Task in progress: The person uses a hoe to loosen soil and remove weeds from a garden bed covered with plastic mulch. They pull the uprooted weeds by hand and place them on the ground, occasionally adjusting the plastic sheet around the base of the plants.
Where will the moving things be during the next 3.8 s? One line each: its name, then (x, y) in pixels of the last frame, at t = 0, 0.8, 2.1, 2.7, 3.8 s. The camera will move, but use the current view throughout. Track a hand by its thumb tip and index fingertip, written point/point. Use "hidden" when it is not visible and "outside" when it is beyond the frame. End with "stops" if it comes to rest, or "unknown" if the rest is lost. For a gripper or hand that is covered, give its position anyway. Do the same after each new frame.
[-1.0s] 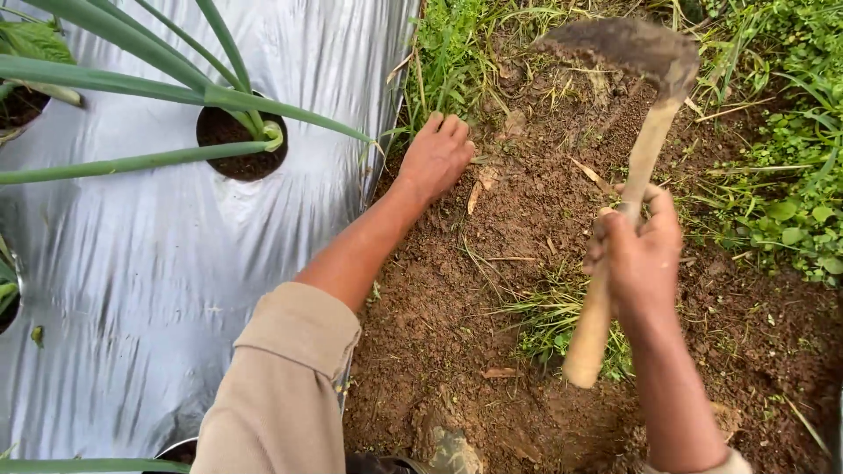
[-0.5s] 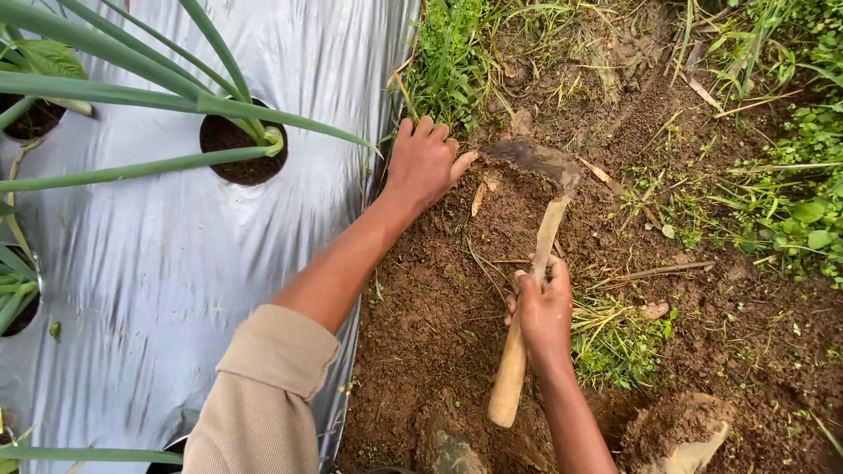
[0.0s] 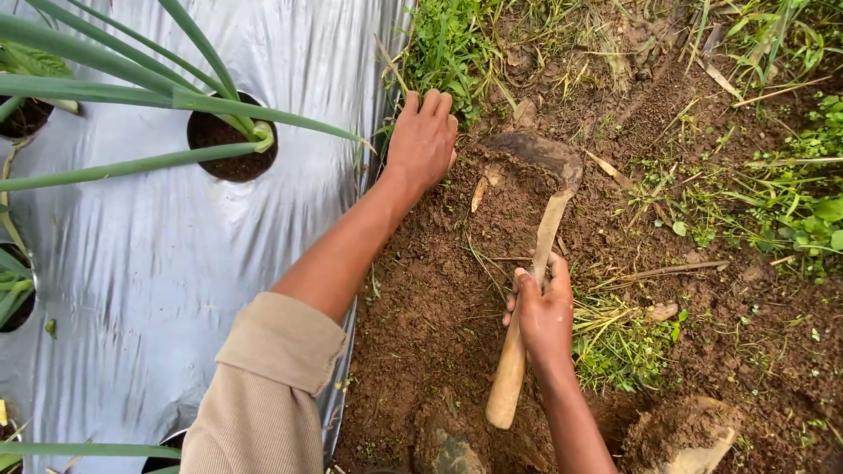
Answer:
curved weeding sickle with wooden handle: (548, 229) (518, 221) (513, 235) (523, 227) (516, 244)
small weed clump with dry stalk: (402, 84) (398, 100) (407, 109) (402, 153) (376, 155)
left hand: (445, 138)/(439, 126) (439, 148)/(442, 141) (442, 165)/(439, 152) (440, 182)/(426, 159) (431, 160)/(413, 178)
right hand: (524, 279)/(533, 252) (490, 262)/(499, 247) (491, 286)/(497, 268) (503, 275)/(512, 257) (481, 289)/(492, 270)

